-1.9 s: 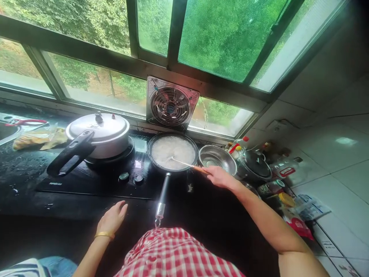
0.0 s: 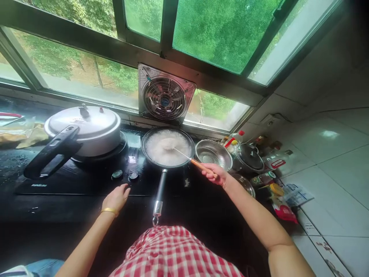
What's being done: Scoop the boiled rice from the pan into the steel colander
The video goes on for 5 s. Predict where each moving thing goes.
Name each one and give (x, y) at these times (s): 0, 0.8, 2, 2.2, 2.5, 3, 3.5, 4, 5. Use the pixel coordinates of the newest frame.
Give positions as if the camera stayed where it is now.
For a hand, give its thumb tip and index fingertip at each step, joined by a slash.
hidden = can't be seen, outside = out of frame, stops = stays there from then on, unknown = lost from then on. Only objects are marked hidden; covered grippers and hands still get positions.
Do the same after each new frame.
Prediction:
slotted steel ladle with wooden handle: (188, 158) (190, 150) (196, 147) (195, 147) (198, 155) (190, 167) (176, 165) (185, 164) (227, 169)
left hand: (128, 189)/(127, 186) (125, 198)/(124, 195) (127, 195)/(127, 193) (125, 196)/(125, 195) (122, 196)/(122, 194) (141, 173)/(134, 173) (138, 179)/(139, 173) (164, 189)/(168, 190) (141, 206)/(142, 212)
right hand: (203, 166)/(197, 164) (195, 157)/(193, 158) (209, 164)/(205, 158) (206, 161)/(201, 156) (208, 164)/(205, 165) (199, 170)/(195, 170) (187, 171)/(182, 170) (198, 176)/(192, 173) (236, 189)/(235, 182)

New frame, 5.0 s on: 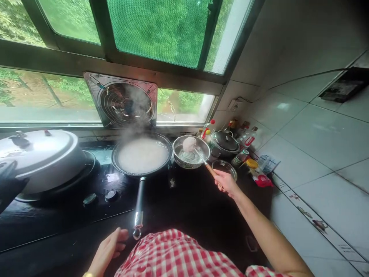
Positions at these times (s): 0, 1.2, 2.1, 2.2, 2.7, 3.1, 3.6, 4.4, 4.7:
slotted steel ladle with wooden handle: (204, 160) (167, 158) (152, 163) (153, 163) (173, 159) (203, 160) (203, 154) (165, 163) (155, 167)
left hand: (121, 225)/(127, 231) (139, 204)/(147, 205) (139, 203)/(147, 206) (140, 203)/(147, 206) (140, 204)/(146, 204) (140, 204)/(147, 203) (141, 203)/(147, 202) (139, 203)/(148, 207) (138, 204)/(146, 211)
right hand: (214, 176)/(213, 170) (170, 163)/(171, 164) (164, 169)/(160, 169) (165, 170)/(161, 170) (188, 171)/(183, 168) (215, 173)/(212, 169) (214, 172)/(212, 166) (173, 169)/(172, 168) (166, 171)/(163, 170)

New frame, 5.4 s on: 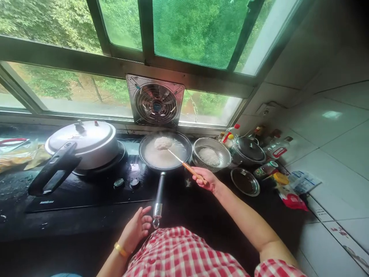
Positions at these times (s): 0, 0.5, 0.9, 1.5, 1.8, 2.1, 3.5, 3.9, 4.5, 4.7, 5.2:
slotted steel ladle with wooden handle: (180, 161) (206, 159) (223, 165) (205, 159) (192, 156) (191, 163) (201, 159) (225, 162) (214, 161) (195, 156) (181, 156)
left hand: (144, 208)/(151, 208) (148, 207)/(153, 205) (151, 207)/(155, 206) (157, 200)/(161, 205) (157, 206)/(160, 209) (136, 226)/(140, 225) unknown
right hand: (194, 171)/(190, 168) (222, 174)/(215, 169) (233, 184)/(233, 177) (217, 173)/(213, 168) (201, 168)/(198, 166) (201, 169)/(197, 168) (217, 172)/(211, 168) (236, 179)/(233, 173) (227, 179)/(223, 172) (206, 172)/(203, 167) (185, 161)/(184, 163)

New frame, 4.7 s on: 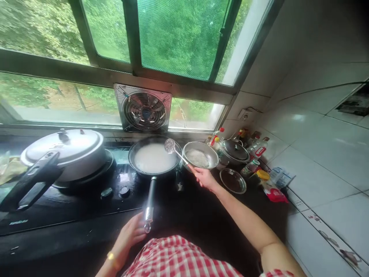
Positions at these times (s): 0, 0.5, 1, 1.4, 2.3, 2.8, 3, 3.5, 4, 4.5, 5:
slotted steel ladle with wooden handle: (184, 159) (171, 160) (161, 167) (170, 165) (217, 161) (189, 159) (179, 158) (168, 171) (169, 168) (179, 163) (216, 167)
left hand: (141, 215)/(143, 214) (151, 200)/(153, 209) (151, 200)/(153, 207) (152, 200)/(153, 207) (152, 201)/(153, 208) (152, 200)/(153, 207) (152, 200)/(153, 208) (152, 199)/(153, 209) (152, 200)/(153, 208) (151, 200)/(153, 208) (152, 201)/(154, 210)
right hand: (195, 173)/(192, 169) (174, 165)/(174, 167) (172, 172)/(168, 172) (183, 173)/(178, 171) (226, 181)/(225, 175) unknown

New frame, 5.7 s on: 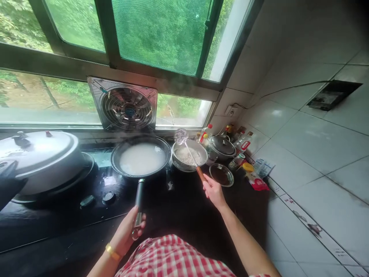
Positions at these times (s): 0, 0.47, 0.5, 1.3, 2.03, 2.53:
slotted steel ladle with wooden handle: (194, 158) (160, 169) (160, 169) (159, 170) (159, 171) (197, 161)
left hand: (140, 205)/(144, 216) (137, 207)/(142, 217) (137, 207)/(142, 216) (138, 203)/(143, 209) (138, 203)/(145, 213) (141, 203)/(145, 204)
right hand: (203, 181)/(202, 175) (171, 174)/(168, 173) (171, 175)/(168, 173) (172, 195)/(170, 185) (170, 194)/(168, 187) (209, 178)/(209, 170)

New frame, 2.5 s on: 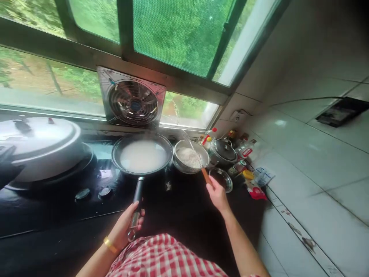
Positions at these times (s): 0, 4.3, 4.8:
slotted steel ladle with wooden handle: (200, 164) (231, 158) (231, 158)
black pan with long handle: (142, 155) (190, 138) (192, 138)
right hand: (211, 183)/(211, 175) (185, 180)/(174, 176) (187, 178)/(177, 173)

